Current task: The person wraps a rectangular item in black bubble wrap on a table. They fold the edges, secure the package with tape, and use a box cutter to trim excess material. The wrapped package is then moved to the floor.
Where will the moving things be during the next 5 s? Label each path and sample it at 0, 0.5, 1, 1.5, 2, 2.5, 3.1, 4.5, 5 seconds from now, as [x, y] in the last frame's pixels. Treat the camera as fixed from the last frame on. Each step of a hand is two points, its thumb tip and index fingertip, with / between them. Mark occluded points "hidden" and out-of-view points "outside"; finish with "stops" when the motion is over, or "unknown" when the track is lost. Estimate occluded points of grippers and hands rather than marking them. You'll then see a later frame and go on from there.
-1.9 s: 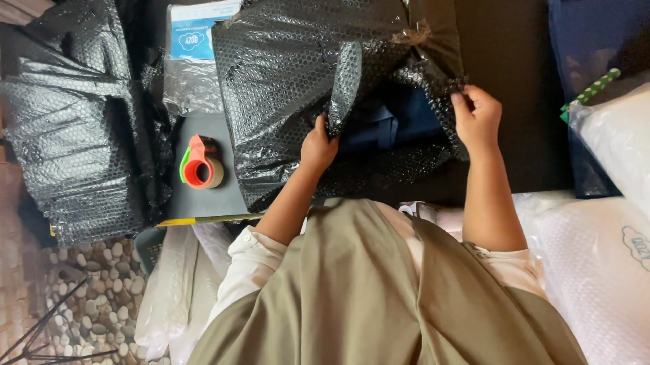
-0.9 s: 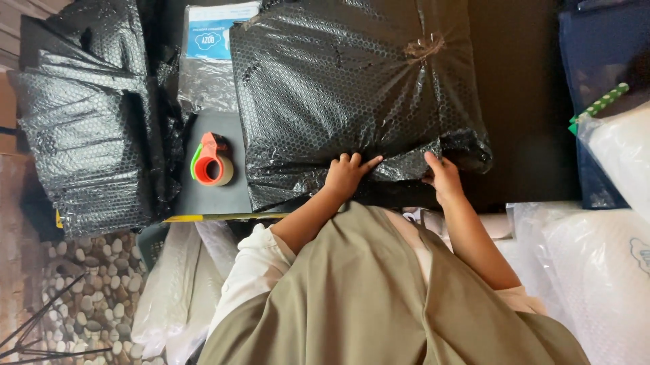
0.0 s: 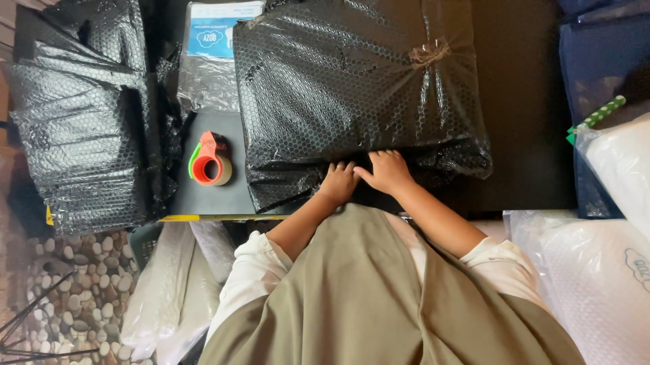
black bubble-wrapped package: [357, 91] [361, 88] [362, 86] [361, 82] [360, 86] [360, 77] [361, 80] [368, 87] [369, 87]
left hand: [354, 181]/[356, 175] [359, 175]/[361, 164] [362, 157]/[362, 155] [358, 151]/[358, 149] [355, 141]/[353, 137] [351, 158]/[354, 141] [256, 181]/[251, 174] [274, 151]/[273, 148] [363, 151]/[363, 136]
right hand: [355, 169]/[370, 155] [376, 172]/[374, 158] [378, 165]/[373, 159] [379, 147]/[380, 146] [357, 174]/[353, 159] [364, 176]/[358, 143] [361, 176]/[359, 141] [370, 176]/[360, 144] [387, 164]/[381, 144]

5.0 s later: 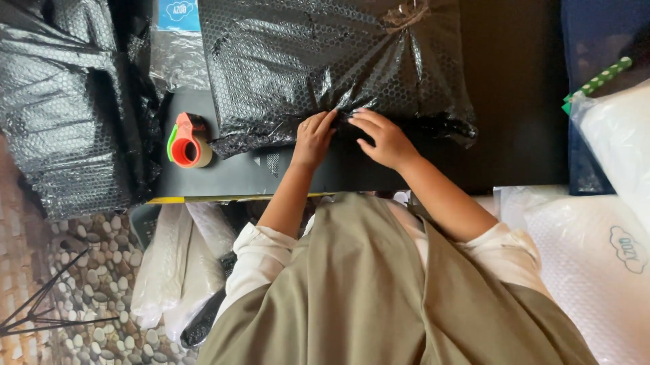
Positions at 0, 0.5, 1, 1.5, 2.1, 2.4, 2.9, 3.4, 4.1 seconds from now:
black bubble-wrapped package: [335, 56] [335, 59] [330, 72] [319, 73] [315, 95] [320, 102] [327, 97] [334, 79] [333, 51]
strip of clear tape: hidden hidden hidden [221, 203] [220, 208] [216, 218] [226, 239] [333, 135] [344, 107]
left hand: [336, 127]/[334, 110] [339, 129]/[335, 112] [341, 128]/[336, 111] [219, 213]/[213, 196] [208, 213]/[215, 217] [209, 222]/[211, 231] [215, 239]/[216, 241] [321, 129]/[320, 129] [338, 117]/[335, 98]
right hand: [358, 140]/[348, 120] [440, 126]/[440, 119] [343, 159]/[340, 124] [355, 135]/[342, 115] [356, 129]/[343, 114] [357, 131]/[343, 114] [363, 128]/[341, 113] [362, 120]/[351, 96] [352, 132]/[345, 111]

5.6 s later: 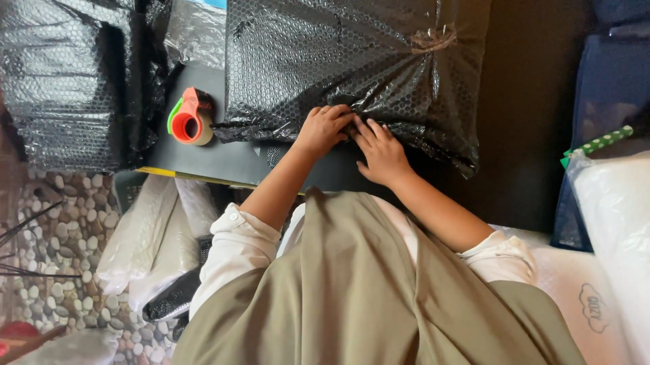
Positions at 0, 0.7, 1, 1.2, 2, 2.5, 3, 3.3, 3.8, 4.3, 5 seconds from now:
black bubble-wrapped package: [353, 59] [352, 61] [344, 69] [343, 74] [332, 84] [322, 71] [327, 66] [330, 76] [331, 91] [334, 93] [325, 89]
strip of clear tape: hidden hidden hidden hidden hidden hidden hidden hidden [231, 187] [231, 191] [230, 201]
left hand: [344, 138]/[355, 115] [255, 137]/[238, 121] [222, 143]/[221, 135] [223, 152]/[228, 146] [253, 153]/[257, 147] [248, 141]/[239, 129] [247, 121]/[242, 120] [230, 119]/[228, 112] [231, 190]/[227, 182] [230, 187]/[227, 194] [228, 206]/[226, 213]
right hand: [360, 164]/[353, 132] [350, 161]/[348, 120] [279, 161]/[267, 126] [257, 154]/[254, 137] [253, 154]/[254, 156] [241, 128]/[244, 126] [248, 129]/[238, 121] [268, 142]/[253, 119] stops

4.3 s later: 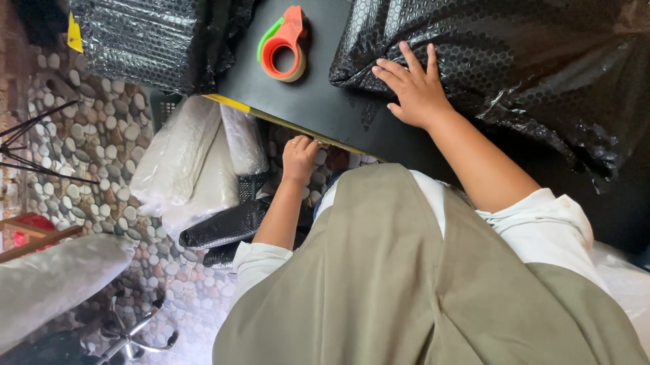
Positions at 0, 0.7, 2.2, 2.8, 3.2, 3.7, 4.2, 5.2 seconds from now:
black bubble-wrapped package: [503, 59] [495, 52] [524, 25] [524, 20] [528, 23] [538, 14] [542, 11] [532, 11]
strip of clear tape: [319, 145] [316, 156] [368, 58] [368, 63] [367, 64] [364, 67] [380, 70] [365, 68]
left hand: [319, 140]/[314, 148] [313, 162]/[310, 168] [363, 54]/[359, 52] [362, 47]/[359, 47] [363, 49]/[358, 47] [359, 49]/[356, 38] [373, 87]/[374, 64] [537, 176]/[589, 161]
right hand: [390, 105]/[374, 68] [390, 105]/[373, 68] [376, 100]/[369, 59] [380, 94]/[376, 79] [378, 105]/[366, 77] [380, 103]/[369, 84] [400, 108]/[393, 89] [585, 200]/[607, 194]

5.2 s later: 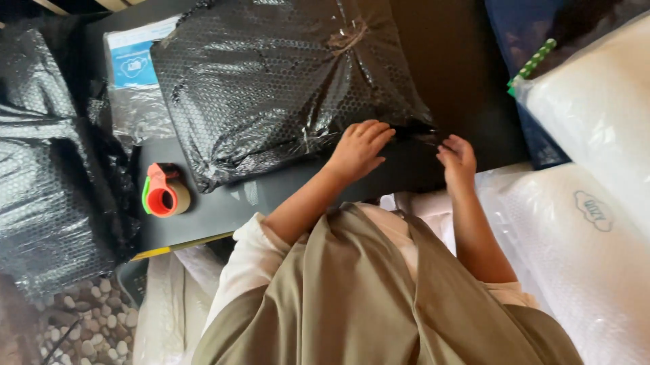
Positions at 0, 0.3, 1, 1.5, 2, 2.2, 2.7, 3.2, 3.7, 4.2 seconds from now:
black bubble-wrapped package: [284, 76] [288, 81] [293, 76] [291, 70] [286, 80] [282, 79] [305, 97] [307, 106] [312, 107] [311, 109]
strip of clear tape: hidden hidden hidden hidden hidden hidden [249, 234] [251, 234] [247, 237] [255, 251]
left hand: [381, 161]/[392, 132] [396, 147]/[400, 143] [407, 141]/[407, 139] [403, 132]/[402, 129] [399, 121]/[398, 119] [397, 134]/[393, 124] [252, 243]/[243, 234] [249, 236]/[248, 231] [249, 235]/[249, 237] [258, 259]/[260, 259]
right hand: [443, 150]/[453, 136] [430, 146]/[433, 125] [401, 148]/[400, 139] [411, 127]/[415, 124] [400, 124]/[413, 120] [399, 124]/[411, 118] [411, 121]/[422, 111] [409, 120]/[422, 114] [406, 119]/[406, 99] [406, 120]/[406, 101]

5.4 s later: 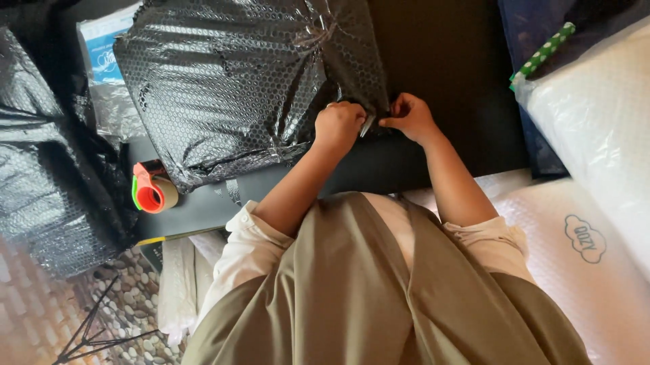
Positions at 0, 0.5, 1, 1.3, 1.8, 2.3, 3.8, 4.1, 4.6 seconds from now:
black bubble-wrapped package: [254, 81] [256, 78] [255, 80] [256, 81] [258, 80] [258, 81] [236, 82] stops
feather duster with green dotted handle: [579, 20] [579, 20] [579, 20] [579, 20] [579, 20] [579, 20] [195, 127] [164, 65] [199, 61]
left hand: [360, 122]/[359, 116] [362, 117]/[361, 115] [362, 118]/[360, 114] [363, 117]/[361, 113] [367, 118]/[367, 98] [378, 137]/[378, 118] [214, 178]/[167, 163] [207, 172]/[173, 159] [213, 176]/[175, 158]
right hand: [378, 120]/[395, 113] [369, 122]/[385, 118] [379, 145]/[377, 131] [382, 148]/[370, 131] [377, 150]/[371, 132] [381, 160]/[375, 139] [257, 129]/[248, 112] [247, 119]/[236, 96] [246, 124]/[242, 104]

